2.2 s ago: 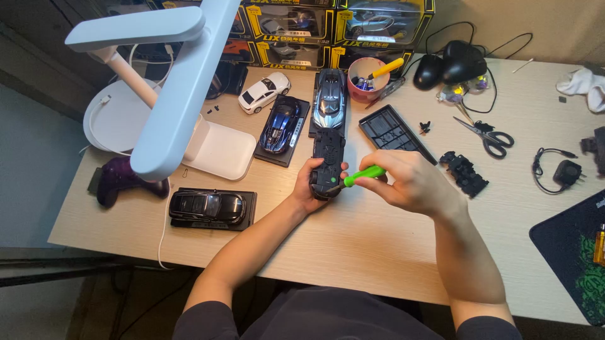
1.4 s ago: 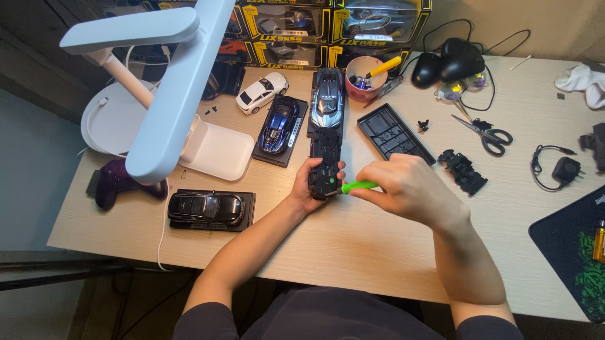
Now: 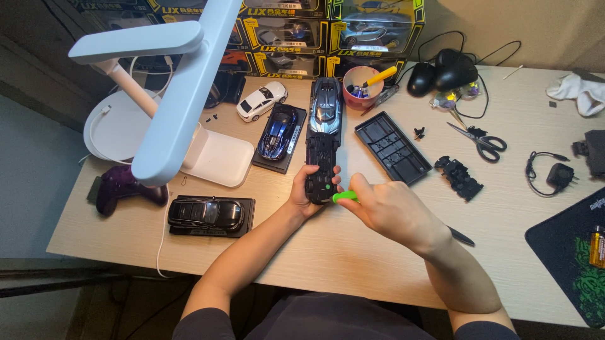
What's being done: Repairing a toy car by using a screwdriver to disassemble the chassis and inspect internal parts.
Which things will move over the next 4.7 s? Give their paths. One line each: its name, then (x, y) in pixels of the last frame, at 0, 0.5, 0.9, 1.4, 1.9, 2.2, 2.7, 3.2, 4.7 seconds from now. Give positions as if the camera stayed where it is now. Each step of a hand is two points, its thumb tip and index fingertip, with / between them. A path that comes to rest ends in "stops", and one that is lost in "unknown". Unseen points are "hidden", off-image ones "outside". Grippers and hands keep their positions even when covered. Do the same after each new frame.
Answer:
right hand: (344, 201)/(357, 194) (345, 207)/(350, 186) (340, 208)/(349, 182) (346, 208)/(355, 201) (347, 202)/(370, 197) (350, 205)/(366, 197) (344, 214)/(349, 197) (348, 213)/(357, 207) (343, 212)/(370, 205)

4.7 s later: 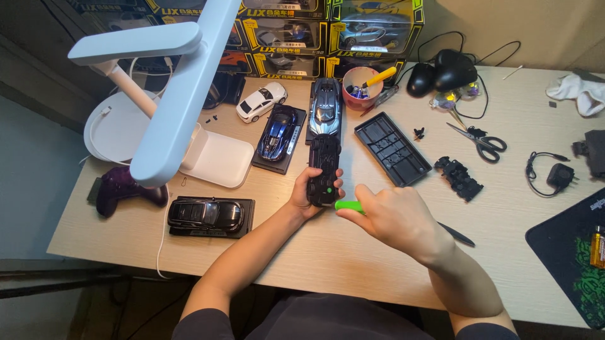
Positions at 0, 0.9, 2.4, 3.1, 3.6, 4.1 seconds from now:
purple toy car with black chassis: (323, 171) (329, 174) stops
green-handled screwdriver: (348, 205) (360, 168) (367, 174) stops
left hand: (320, 168)/(338, 169) (318, 159)/(346, 173) (339, 170)/(344, 168) (335, 167)/(341, 164) (334, 165)/(340, 163) (331, 164)/(339, 167)
right hand: (342, 213)/(369, 205) (369, 173)/(369, 160) (372, 178)/(375, 170) (368, 177)/(392, 176) (370, 173)/(391, 167) (367, 187)/(380, 165)

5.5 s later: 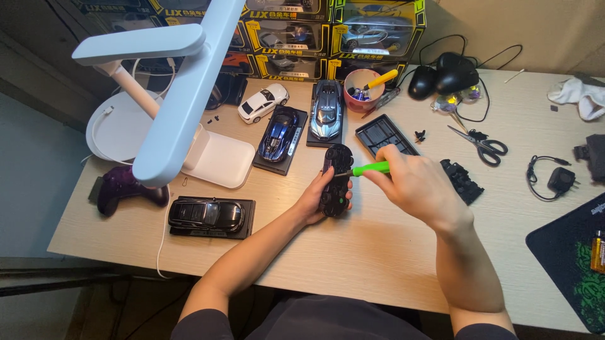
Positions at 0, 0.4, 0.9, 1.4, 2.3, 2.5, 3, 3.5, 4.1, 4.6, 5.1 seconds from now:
green-handled screwdriver: (367, 169) (365, 171) (365, 170) (368, 171) (364, 173) (366, 174) (367, 175) (368, 175) (369, 182) (372, 177) (369, 182)
right hand: (369, 171)/(383, 161) (367, 174)/(384, 165) (370, 178)/(377, 162) (366, 173)/(384, 165) (366, 181)/(377, 169) (369, 179)/(377, 168) (369, 179)/(380, 174) (379, 187)/(382, 172) (377, 189)/(380, 182) (378, 183)/(379, 171) (370, 185)/(384, 186)

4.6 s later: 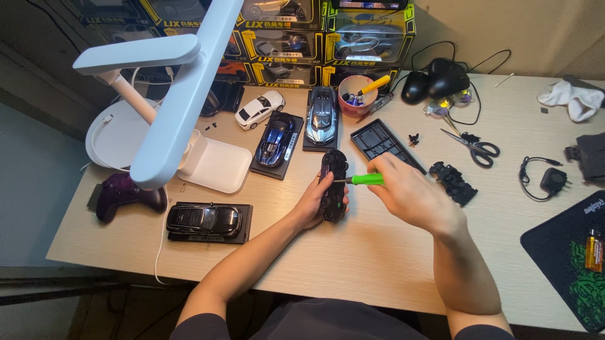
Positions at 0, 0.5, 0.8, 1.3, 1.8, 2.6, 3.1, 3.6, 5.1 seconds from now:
right hand: (372, 185)/(372, 174) (364, 187)/(377, 188) (371, 194)/(369, 182) (359, 187)/(381, 189) (363, 195)/(370, 185) (366, 184)/(380, 180) (369, 190)/(372, 184) (359, 191)/(366, 177) (365, 192)/(371, 186)

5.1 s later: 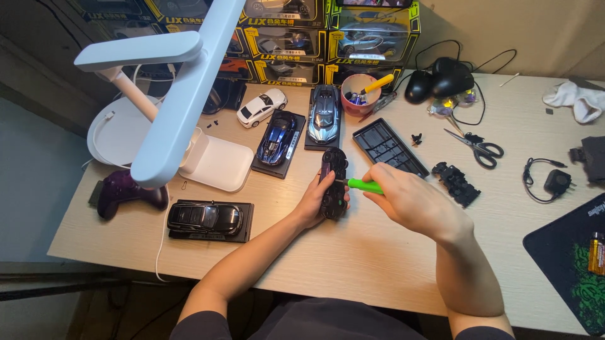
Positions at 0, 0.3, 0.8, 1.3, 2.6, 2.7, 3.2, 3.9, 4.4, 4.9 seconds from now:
purple toy car with black chassis: (334, 183) (333, 184) (334, 184) (321, 175) stops
green-handled screwdriver: (362, 185) (367, 183) (364, 178) (386, 167) (369, 175) stops
left hand: (336, 173)/(339, 168) (336, 175)/(339, 170) (336, 175)/(340, 171) (307, 160)/(335, 170) (319, 171)/(333, 169) (321, 172)/(332, 170) (318, 171)/(328, 168) stops
right hand: (368, 191)/(373, 185) (364, 184)/(390, 187) (368, 185)/(383, 179) (394, 170)/(398, 162) (370, 183)/(373, 159) (377, 184)/(383, 174) (370, 175)/(389, 174) (375, 181)/(387, 175) (374, 184)/(383, 175) (382, 181)/(391, 162)

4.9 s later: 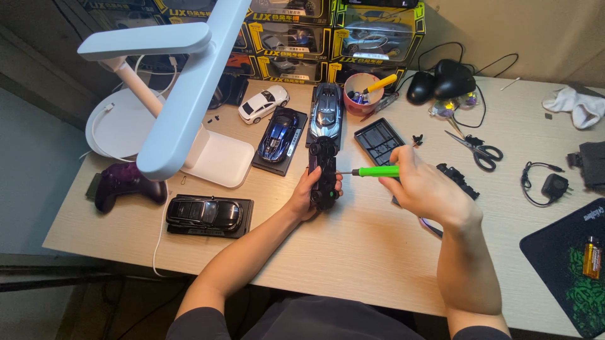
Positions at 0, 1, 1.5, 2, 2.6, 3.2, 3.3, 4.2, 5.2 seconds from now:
purple toy car with black chassis: (323, 173) (322, 172) (321, 172) (322, 173) (325, 175) (324, 174) (324, 174) (326, 186) (296, 155)
green-handled screwdriver: (372, 172) (366, 170) (366, 166) (369, 167) (369, 169) (370, 174) (372, 175) (589, 135) (351, 181)
left hand: (321, 168)/(326, 169) (316, 162)/(333, 168) (318, 162)/(333, 168) (319, 164)/(325, 166) (322, 166)/(327, 168) (322, 168)/(327, 168) (322, 168)/(328, 168) (331, 205)/(330, 166) (303, 153)/(298, 143)
right hand: (385, 180)/(394, 162) (375, 180)/(369, 166) (375, 173)/(380, 165) (374, 169)/(387, 164) (376, 172)/(387, 168) (374, 173)/(384, 183) (372, 172)/(386, 187) (602, 173)/(554, 182) (358, 187)/(361, 181)

